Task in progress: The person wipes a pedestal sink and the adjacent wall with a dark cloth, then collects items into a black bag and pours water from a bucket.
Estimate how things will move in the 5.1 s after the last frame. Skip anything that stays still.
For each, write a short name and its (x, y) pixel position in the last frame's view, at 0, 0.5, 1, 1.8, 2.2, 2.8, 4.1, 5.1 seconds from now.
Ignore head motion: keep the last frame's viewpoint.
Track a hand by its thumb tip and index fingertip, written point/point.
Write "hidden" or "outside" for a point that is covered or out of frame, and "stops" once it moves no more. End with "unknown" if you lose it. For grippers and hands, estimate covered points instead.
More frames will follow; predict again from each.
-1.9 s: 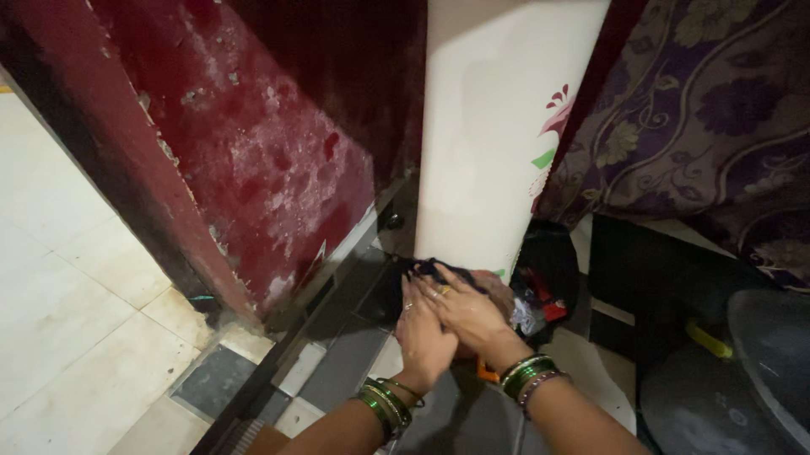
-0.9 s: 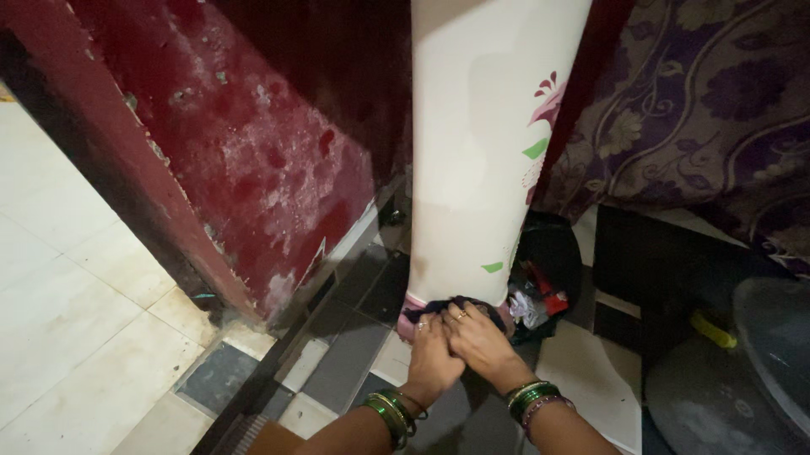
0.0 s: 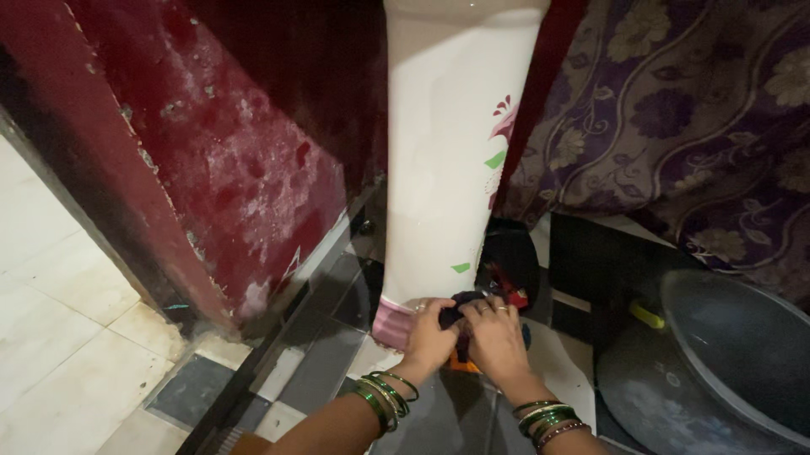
dark blue and brown cloth: (463, 313) (443, 370) (428, 380) (444, 372) stops
black plastic bag of rubbish: (510, 268) (510, 268) (510, 268) (510, 268) (512, 261) (516, 276) (555, 343) (478, 334)
left hand: (456, 327)/(451, 302) (452, 310)/(451, 302) (448, 327)/(446, 322) (481, 305)/(466, 277) (488, 301)/(469, 280) (507, 308)/(492, 281) (516, 335)/(487, 341) (476, 242)/(475, 246)
right hand: (476, 330)/(464, 307) (441, 345)/(454, 314) (433, 361)/(439, 329) (488, 305)/(495, 279) (483, 301)/(498, 276) (537, 285)/(538, 274) (618, 267)/(618, 269) (539, 276)/(534, 285)

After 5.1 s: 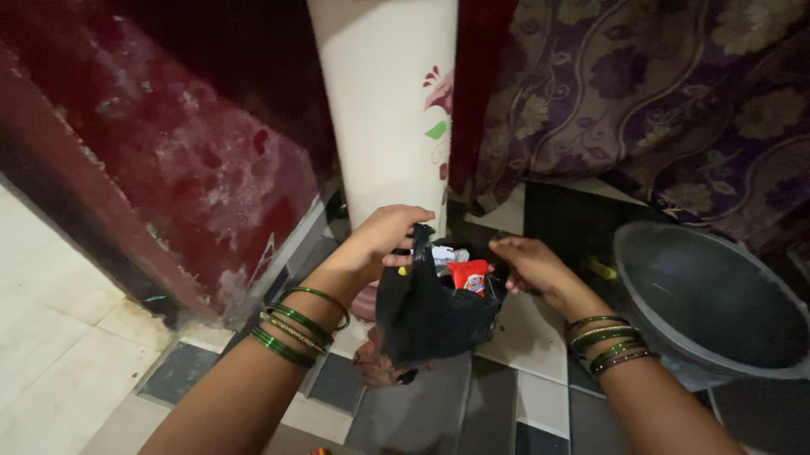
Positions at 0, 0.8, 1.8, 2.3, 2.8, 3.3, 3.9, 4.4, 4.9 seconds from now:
black plastic bag of rubbish: (438, 303) (418, 323) (407, 316) (411, 313) (412, 313) (419, 318) (415, 325) (414, 325) (428, 314)
orange wrapper: hidden hidden hidden hidden (470, 301) (476, 238) (435, 248) (432, 255) (434, 283)
left hand: (426, 215)/(429, 221) (424, 267)/(421, 257) (419, 306)/(405, 273) (422, 301)/(410, 268) (427, 295)/(415, 261) (440, 272)/(425, 247) (429, 255)/(412, 229) (417, 256)/(401, 224) (427, 249)/(421, 223)
right hand: (495, 245)/(492, 255) (463, 286)/(464, 277) (458, 330)/(457, 322) (462, 341)/(466, 333) (472, 310)/(472, 307) (477, 258)/(493, 247) (447, 272)/(455, 246) (446, 285)/(449, 261) (483, 280)/(474, 266)

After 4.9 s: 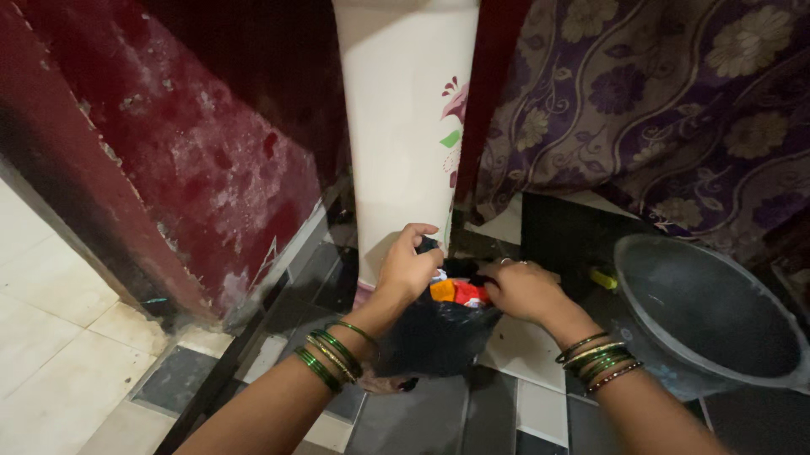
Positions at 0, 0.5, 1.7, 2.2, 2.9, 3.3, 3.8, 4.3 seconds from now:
black plastic bag of rubbish: (437, 322) (492, 309) (527, 328) (535, 332) (537, 356) (531, 340) (497, 298) (497, 298)
orange wrapper: (443, 291) (499, 275) hidden hidden hidden hidden hidden hidden
left hand: (438, 256)/(431, 229) (482, 243)/(477, 220) (544, 267)/(543, 254) (569, 269)/(556, 253) (570, 295)/(560, 288) (568, 299)/(543, 283) (627, 288)/(602, 278) (686, 316)/(627, 291)
right hand: (493, 289)/(483, 274) (560, 267)/(558, 249) (586, 278)/(572, 255) (572, 276)/(571, 240) (584, 307)/(564, 260) (568, 315)/(560, 271) (629, 296)/(625, 261) (725, 318)/(786, 287)

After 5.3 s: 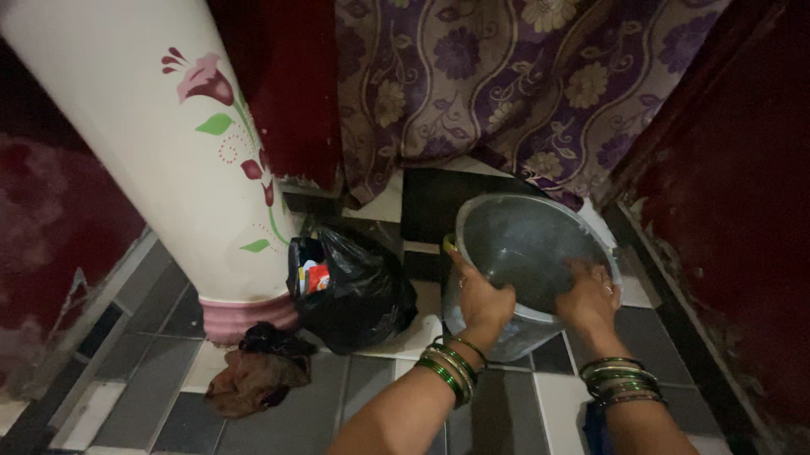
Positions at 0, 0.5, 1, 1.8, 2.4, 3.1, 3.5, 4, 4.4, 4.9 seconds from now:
black plastic bag of rubbish: (352, 291) (352, 291) (352, 291) (352, 291) (352, 291) (354, 307) (351, 305) (359, 298) (382, 285) (433, 295)
grey plastic bucket: (532, 272) (535, 275) (568, 284) (577, 287) (594, 290) stops
left hand: (508, 291)/(443, 250) (517, 297)/(450, 255) (549, 303)/(481, 257) (553, 308)/(491, 262) (466, 269)/(449, 249) (318, 250)/(318, 238) (314, 264)/(278, 231) (338, 267)/(296, 255) (356, 279)/(336, 265) (407, 291)/(387, 285)
right hand: (567, 299)/(569, 258) (573, 301)/(566, 276) (596, 309)/(596, 288) (556, 286)/(566, 258) (503, 261)/(513, 234) (353, 282)/(344, 239) (331, 290)/(316, 248) (359, 254)/(359, 242) (399, 224)/(398, 213) (434, 234)/(440, 214)

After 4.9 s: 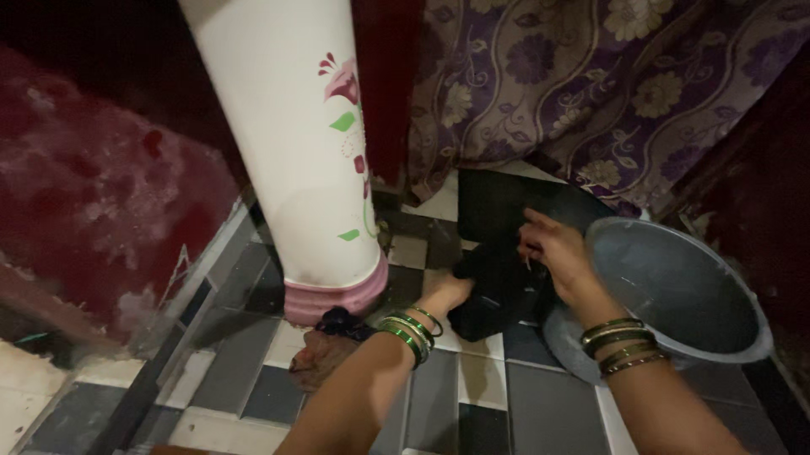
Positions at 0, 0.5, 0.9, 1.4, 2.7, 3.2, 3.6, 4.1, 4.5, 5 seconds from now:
dark blue and brown cloth: (325, 349) (325, 349) (325, 349) (325, 349) (325, 349) (325, 349) (246, 356) (254, 352) (278, 350) (119, 294)
black plastic bag of rubbish: (501, 288) (518, 321) (536, 327) (552, 364) (514, 328) (524, 319) stops
left hand: (474, 283)/(452, 276) (477, 271)/(459, 286) (506, 278)/(467, 288) (536, 312)/(496, 302) (454, 292)/(439, 289) (356, 286)/(348, 300) (337, 286)/(333, 290) (346, 310)/(345, 309) (350, 315)/(348, 320) (323, 246)/(347, 282)
right hand: (523, 228)/(524, 209) (572, 236)/(561, 239) (577, 247)/(567, 249) (581, 300)/(589, 299) (471, 277)/(477, 253) (381, 325)/(383, 301) (319, 358)/(320, 325) (325, 375)/(312, 333) (348, 339)/(350, 323) (340, 282)/(336, 260)

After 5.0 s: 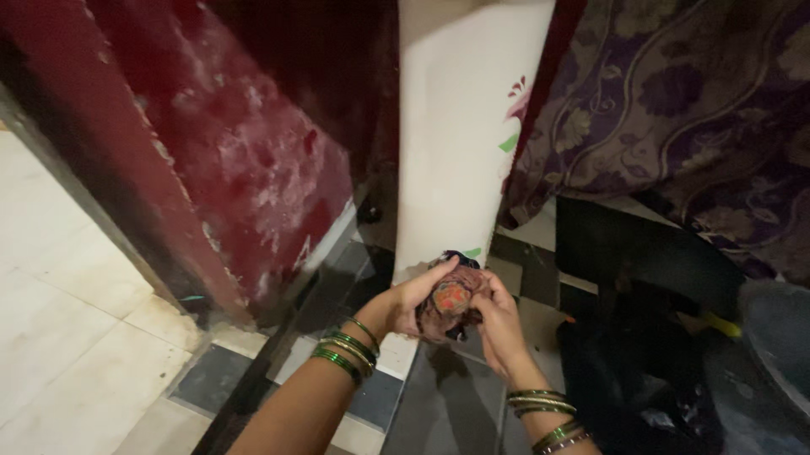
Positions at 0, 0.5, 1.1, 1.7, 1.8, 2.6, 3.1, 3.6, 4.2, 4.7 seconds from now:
dark blue and brown cloth: (451, 300) (426, 256) (411, 223) (326, 171) (307, 119) (221, 16) (261, 20) (265, 73) (264, 194) (163, 136)
left hand: (456, 257)/(471, 296) (423, 234)/(417, 219) (383, 188)/(405, 183) (318, 145)/(311, 125) (303, 107)/(296, 87) (226, 40)/outside (249, 79)/(253, 23) (258, 145)/(268, 92) (263, 239)/(269, 205) (139, 14)/outside
right hand: (470, 296)/(466, 274) (480, 252)/(470, 236) (394, 233)/(436, 176) (349, 161)/(359, 125) (339, 125)/(334, 99) (251, 42)/(229, 25) (252, 97)/(270, 59) (253, 151)/(266, 115) (298, 208)/(308, 204) outside

